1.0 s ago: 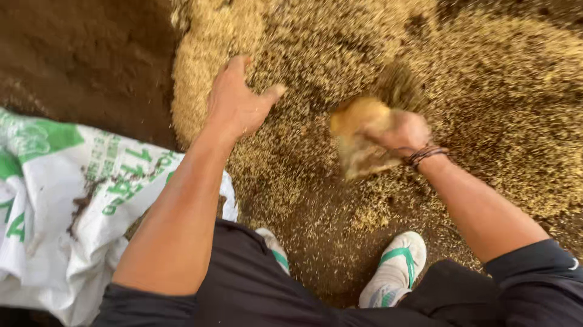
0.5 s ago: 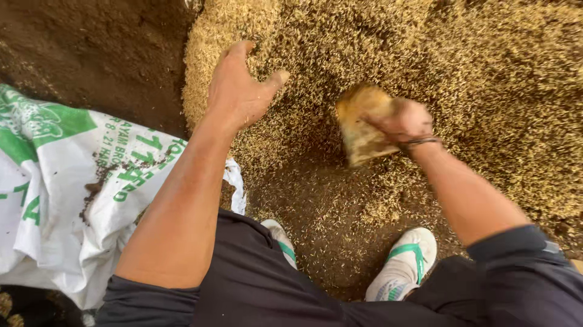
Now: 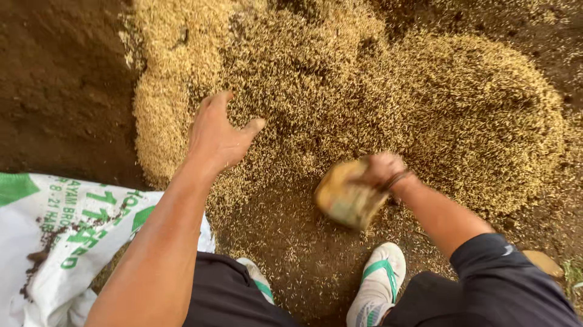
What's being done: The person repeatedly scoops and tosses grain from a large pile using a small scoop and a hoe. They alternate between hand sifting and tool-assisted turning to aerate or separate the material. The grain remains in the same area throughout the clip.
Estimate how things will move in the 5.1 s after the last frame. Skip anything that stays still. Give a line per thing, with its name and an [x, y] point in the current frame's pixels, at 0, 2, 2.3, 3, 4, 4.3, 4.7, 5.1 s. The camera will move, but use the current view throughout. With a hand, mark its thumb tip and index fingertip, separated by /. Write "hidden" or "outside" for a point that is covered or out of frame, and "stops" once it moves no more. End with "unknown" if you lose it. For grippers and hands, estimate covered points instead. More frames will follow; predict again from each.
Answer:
worn yellow plastic scoop: [351, 194] [424, 78] [310, 147] [347, 104] [366, 83] [362, 85] [390, 81] [406, 101]
left hand: [263, 123]/[227, 92] [275, 118]/[237, 91] [282, 113]/[247, 88] [258, 110]/[219, 88] [246, 113]/[211, 92] [267, 116]/[231, 92] [265, 115]/[230, 93] [277, 114]/[242, 91]
right hand: [346, 183]/[362, 174] [433, 62]/[451, 77] [318, 127]/[326, 121] [354, 92]/[367, 102] [376, 69]/[391, 70] [369, 75]/[396, 76] [409, 68]/[419, 88] [419, 85]/[445, 93]

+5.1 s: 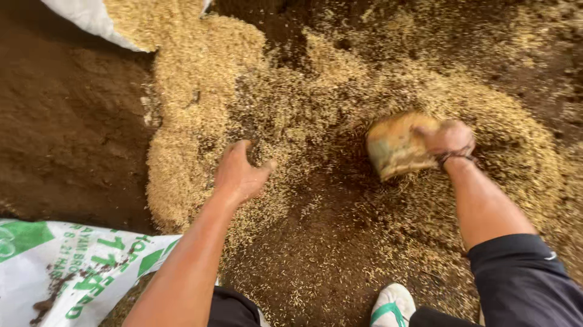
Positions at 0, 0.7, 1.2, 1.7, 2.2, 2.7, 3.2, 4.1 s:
worn yellow plastic scoop: [402, 144] [460, 283] [445, 273] stops
small wooden-handled hoe: [558, 302] [558, 302] [543, 315] [526, 324] outside [291, 57] [304, 154] [310, 213]
left hand: [279, 163]/[247, 142] [293, 195]/[278, 161] [295, 210]/[280, 176] [290, 217]/[274, 188] [268, 207]/[239, 202] [180, 179]/[157, 209] [229, 156]/[214, 175] [232, 172]/[211, 190]
right hand: [412, 130]/[437, 137] [459, 262]/[470, 270] [539, 325]/[577, 326] outside [565, 292]/outside [323, 131]/[335, 132] [324, 190]/[332, 187] [298, 229]/[300, 230]

